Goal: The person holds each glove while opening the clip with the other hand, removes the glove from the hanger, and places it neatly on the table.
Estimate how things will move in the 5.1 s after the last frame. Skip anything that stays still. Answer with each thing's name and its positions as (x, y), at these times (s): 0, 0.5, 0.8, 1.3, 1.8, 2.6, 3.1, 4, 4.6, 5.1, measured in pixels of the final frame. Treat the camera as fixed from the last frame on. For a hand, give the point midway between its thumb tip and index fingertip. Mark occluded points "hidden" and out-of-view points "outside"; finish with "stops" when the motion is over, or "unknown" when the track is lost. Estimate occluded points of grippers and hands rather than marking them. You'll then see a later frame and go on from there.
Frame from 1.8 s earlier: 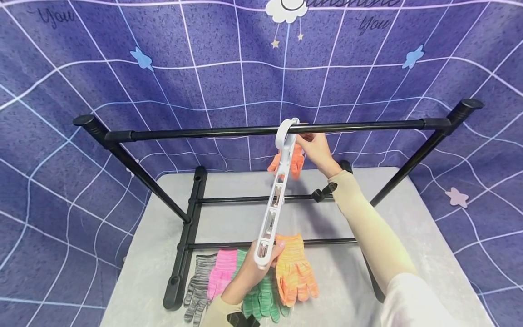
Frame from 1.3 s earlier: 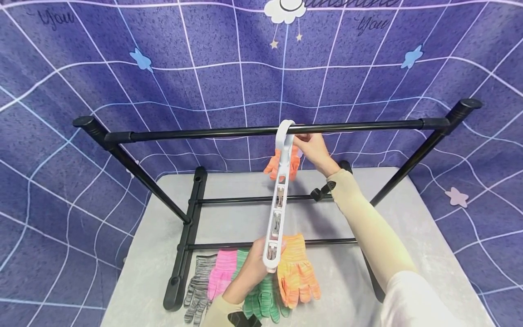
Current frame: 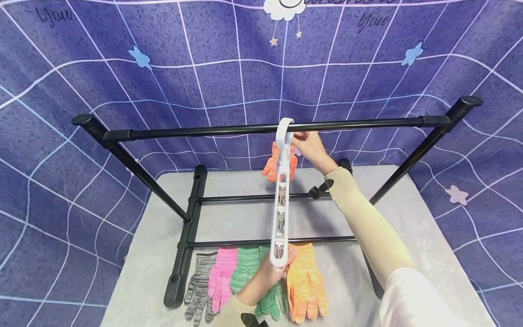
left hand: (292, 256) (288, 249) (289, 253) (288, 261) (286, 266) (281, 257) (269, 233) (252, 183) (255, 165) (261, 153)

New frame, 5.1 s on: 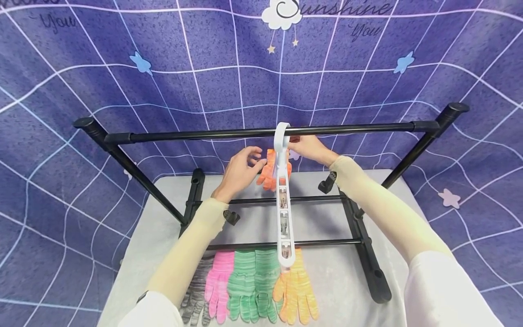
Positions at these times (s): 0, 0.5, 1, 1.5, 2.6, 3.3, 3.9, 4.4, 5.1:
orange knit glove: (273, 170) (271, 171) (271, 171) (270, 171) (270, 172) (270, 174) (268, 176) (265, 177) (263, 179)

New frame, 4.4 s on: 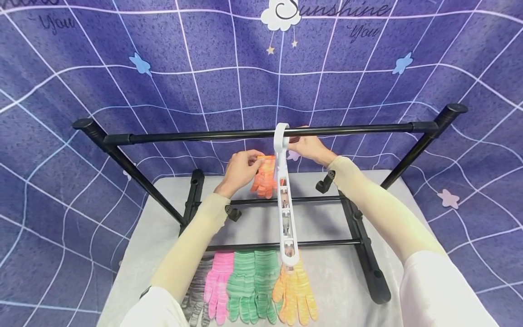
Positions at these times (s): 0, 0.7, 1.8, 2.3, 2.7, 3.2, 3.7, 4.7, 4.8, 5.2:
orange knit glove: (265, 177) (262, 179) (264, 202) (266, 221) (267, 234) (298, 268) (309, 277) (322, 281) (324, 281) (327, 283)
left hand: (259, 158) (253, 161) (253, 178) (257, 195) (259, 207) (278, 234) (296, 249) (311, 252) (313, 252) (317, 252)

